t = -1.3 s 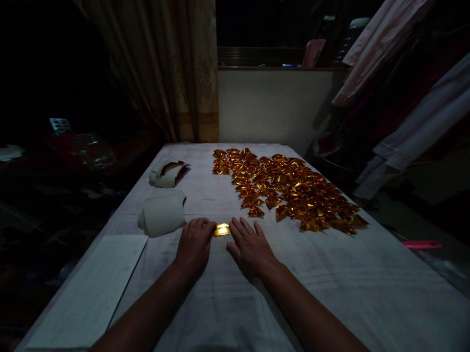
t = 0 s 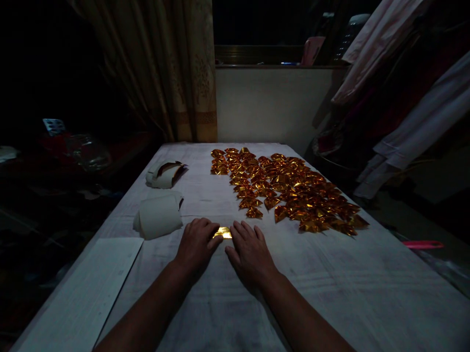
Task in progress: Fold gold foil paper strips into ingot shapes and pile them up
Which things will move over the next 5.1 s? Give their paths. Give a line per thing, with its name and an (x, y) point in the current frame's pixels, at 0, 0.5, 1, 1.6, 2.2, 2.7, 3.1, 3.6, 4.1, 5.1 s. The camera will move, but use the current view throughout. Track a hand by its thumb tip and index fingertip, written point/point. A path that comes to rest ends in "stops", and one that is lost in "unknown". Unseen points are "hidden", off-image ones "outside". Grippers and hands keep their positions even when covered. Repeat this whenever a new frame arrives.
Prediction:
gold foil paper ingot: (224, 233) (229, 233) (234, 236) (227, 229) (228, 228) (228, 229) (228, 229) (227, 228) (228, 229) (224, 227)
left hand: (221, 236)/(221, 232) (222, 239)/(225, 228) (228, 236)/(227, 238) (226, 242)/(228, 241) (224, 239)/(223, 242) (226, 241)/(224, 243) (228, 240)/(224, 243) (229, 239)/(224, 242) (229, 240)/(224, 242) (215, 238)/(219, 243)
right hand: (228, 246)/(228, 228) (242, 242)/(232, 225) (250, 242)/(235, 224) (241, 241)/(231, 233) (232, 245)/(230, 243) (234, 237)/(233, 238) (232, 234)/(233, 235) (233, 235)/(234, 237) (237, 233)/(237, 234) (242, 227)/(235, 220)

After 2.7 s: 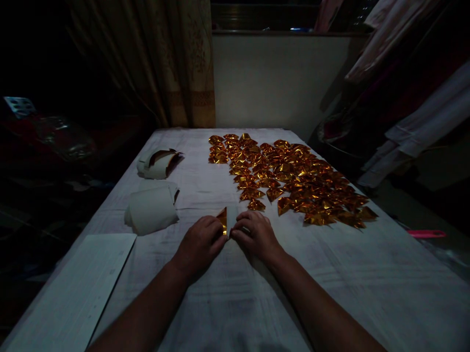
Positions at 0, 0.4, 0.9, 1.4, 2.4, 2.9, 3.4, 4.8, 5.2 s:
left hand: (225, 236)/(223, 238) (228, 235)/(223, 238) (229, 234)/(223, 238) (228, 235)/(223, 237) (213, 234)/(218, 239) (212, 233)/(219, 237) (219, 237)/(222, 233) (215, 234)/(215, 235) (220, 237)/(216, 236)
right hand: (234, 231)/(233, 232) (232, 228)/(232, 229) (232, 229)/(234, 231) (237, 226)/(237, 227) (242, 220)/(235, 213) (244, 226)/(230, 212) (235, 229)/(229, 220) (227, 241)/(223, 238) (232, 238)/(229, 238)

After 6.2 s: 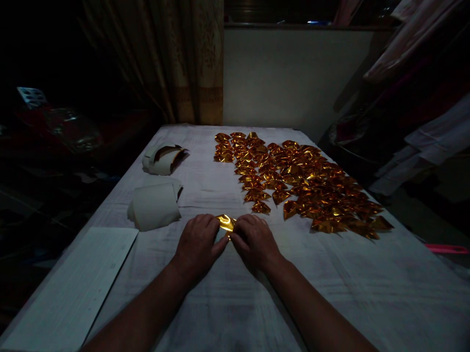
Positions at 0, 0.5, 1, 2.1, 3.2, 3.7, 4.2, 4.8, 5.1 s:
left hand: (227, 234)/(221, 230) (226, 238)/(220, 233) (219, 239)/(217, 235) (213, 241)/(221, 228) (211, 240)/(218, 235) (213, 234)/(216, 236) (208, 235)/(211, 232) (208, 236)/(211, 237) (211, 235)/(212, 237)
right hand: (233, 234)/(235, 235) (234, 232)/(236, 234) (238, 233)/(238, 233) (229, 245)/(224, 241) (229, 241)/(227, 236) (232, 238)/(228, 237) (234, 238)/(231, 237) (237, 239)/(227, 230) (241, 239)/(236, 220)

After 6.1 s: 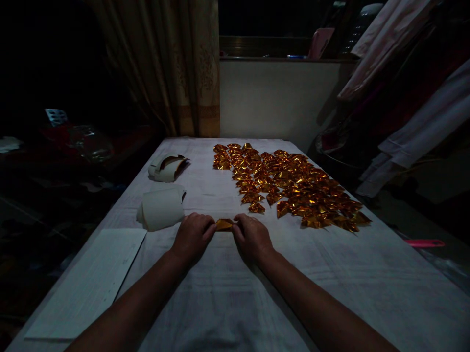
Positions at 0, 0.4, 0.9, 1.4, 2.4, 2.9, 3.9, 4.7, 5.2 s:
left hand: (214, 226)/(213, 228) (213, 225)/(213, 228) (217, 226)/(219, 224) (215, 237)/(220, 222) (208, 237)/(213, 224) (215, 236)/(218, 224) (216, 225)/(214, 226) (214, 224)/(211, 230) (212, 220)/(211, 226)
right hand: (235, 226)/(233, 221) (231, 229)/(225, 218) (227, 239)/(228, 219) (226, 240)/(228, 219) (226, 242)/(228, 221) (229, 242)/(232, 221) (240, 228)/(234, 224) (235, 225)/(229, 225) (235, 223)/(232, 222)

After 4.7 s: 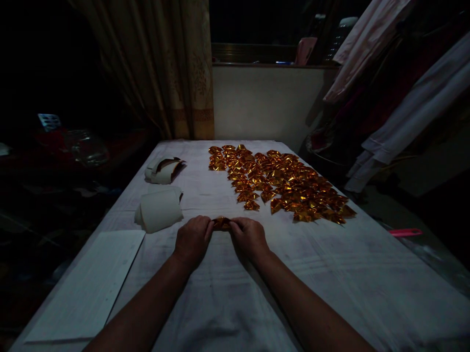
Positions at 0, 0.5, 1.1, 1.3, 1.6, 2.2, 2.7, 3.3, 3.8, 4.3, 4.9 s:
gold foil paper ingot: (222, 224) (221, 223) (214, 170) (217, 172) stops
gold foil sheet with white backing: (161, 209) (161, 209) (161, 209) (161, 209) (161, 209) (161, 209) (161, 209) (161, 209) (160, 206) (192, 222) (214, 231)
left hand: (211, 223)/(209, 229) (210, 220)/(209, 226) (209, 170)/(205, 174) (211, 170)/(207, 173) (211, 172)/(206, 175) (200, 171)/(197, 172) (170, 202)/(164, 187) (175, 226)/(173, 204) (172, 215)/(173, 215) (201, 214)/(202, 213) (204, 227)/(207, 219)
right hand: (232, 224)/(226, 224) (232, 221)/(228, 221) (238, 214)/(237, 227) (238, 214)/(238, 229) (236, 214)/(240, 230) (236, 215)/(240, 230) (236, 217)/(240, 231) (235, 219)/(236, 230) (236, 219)/(237, 231) (237, 221)/(236, 231) (232, 230)/(224, 218)

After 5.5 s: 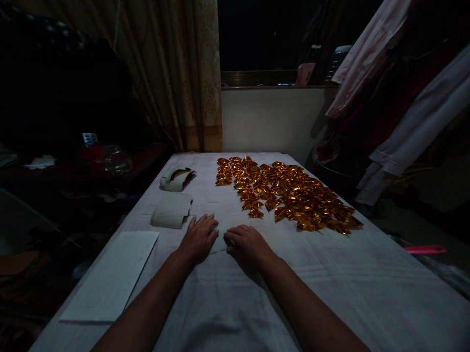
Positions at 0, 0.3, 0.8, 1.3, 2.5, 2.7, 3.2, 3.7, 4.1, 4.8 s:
gold foil sheet with white backing: (219, 236) (221, 234) (221, 239) (223, 239) (219, 228) (218, 228) (217, 228) (237, 229) (241, 225) (237, 223)
left hand: (215, 232)/(218, 225) (222, 242)/(220, 225) (222, 252)/(222, 231) (222, 246)/(222, 236) (211, 229)/(212, 218) (208, 229)/(211, 217) (211, 229)/(210, 218) (228, 224)/(224, 223) (230, 226)/(227, 222) (229, 225)/(223, 224)
right hand: (228, 249)/(224, 242) (229, 239)/(227, 241) (227, 242)/(224, 237) (226, 246)/(223, 233) (227, 229)/(224, 224) (227, 226)/(226, 221) (229, 228)/(227, 225) (242, 232)/(241, 223) (243, 230)/(246, 237) (242, 230)/(246, 232)

